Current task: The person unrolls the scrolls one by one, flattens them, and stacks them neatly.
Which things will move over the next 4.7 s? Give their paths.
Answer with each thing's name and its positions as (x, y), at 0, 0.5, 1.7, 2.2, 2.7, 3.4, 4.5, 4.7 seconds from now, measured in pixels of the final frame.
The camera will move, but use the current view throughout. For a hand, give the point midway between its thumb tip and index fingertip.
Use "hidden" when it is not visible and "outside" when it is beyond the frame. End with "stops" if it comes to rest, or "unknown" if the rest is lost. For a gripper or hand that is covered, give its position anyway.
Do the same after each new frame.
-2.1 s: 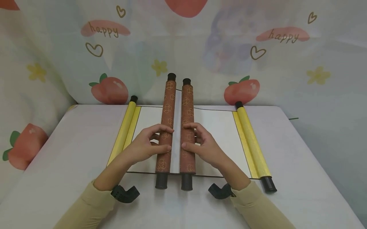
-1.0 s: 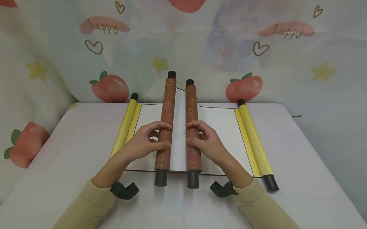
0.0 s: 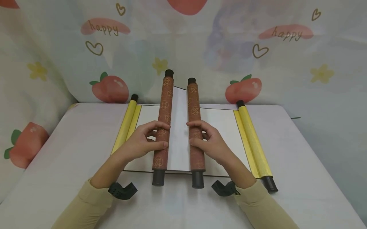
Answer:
left hand: (176, 136) (175, 136) (173, 134) (172, 134) (171, 133) (170, 132) (167, 130) (167, 130)
right hand: (195, 132) (195, 134) (201, 132) (202, 132) (201, 133) (206, 131) (211, 128) (210, 129)

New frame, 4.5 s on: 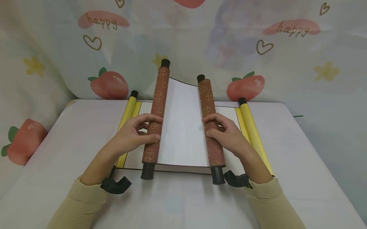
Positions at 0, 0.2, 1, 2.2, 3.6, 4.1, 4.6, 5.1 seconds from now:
left hand: (168, 129) (167, 129) (167, 129) (167, 129) (164, 127) (161, 126) stops
right hand: (212, 127) (211, 128) (213, 128) (215, 127) (218, 120) (220, 120) (222, 121) (224, 121)

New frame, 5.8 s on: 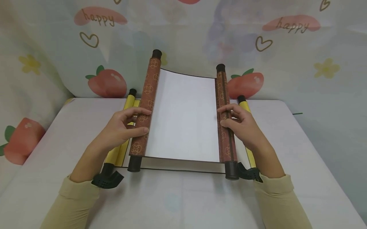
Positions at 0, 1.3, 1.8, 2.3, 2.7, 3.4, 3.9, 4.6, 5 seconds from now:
left hand: (155, 122) (154, 121) (154, 122) (154, 127) (152, 131) (153, 132) (152, 129) (151, 125) (153, 128)
right hand: (226, 117) (228, 117) (232, 114) (234, 113) (235, 113) (238, 113) (241, 112) (243, 110) (244, 110)

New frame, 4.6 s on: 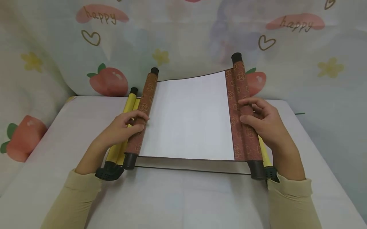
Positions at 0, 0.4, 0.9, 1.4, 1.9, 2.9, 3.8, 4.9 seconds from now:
reddish-brown patterned scroll: (190, 116) (190, 118) (185, 117) (181, 118) (181, 119) (182, 119) (181, 118) (178, 118)
left hand: (153, 124) (155, 127) (146, 127) (143, 129) (142, 126) (138, 131) (136, 127) (129, 122)

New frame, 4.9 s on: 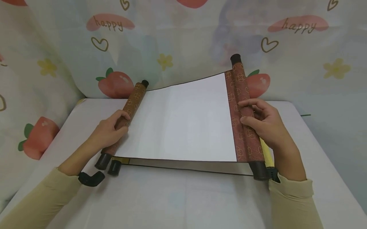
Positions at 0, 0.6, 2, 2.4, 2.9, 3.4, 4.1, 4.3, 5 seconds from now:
reddish-brown patterned scroll: (181, 119) (180, 119) (174, 118) (175, 119) (175, 119) (174, 120) (173, 122) stops
left hand: (135, 124) (134, 128) (122, 120) (123, 123) (121, 124) (118, 123) (120, 128) (118, 127) (114, 127)

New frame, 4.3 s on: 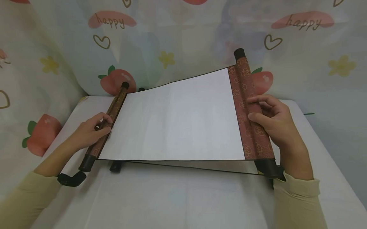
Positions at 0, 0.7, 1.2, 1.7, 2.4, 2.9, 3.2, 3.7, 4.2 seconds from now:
reddish-brown patterned scroll: (174, 120) (172, 119) (173, 121) (176, 122) (176, 123) (176, 125) (175, 126) stops
right hand: (255, 108) (253, 109) (252, 109) (255, 114) (254, 121) (251, 125) (248, 128) (246, 131) (244, 133)

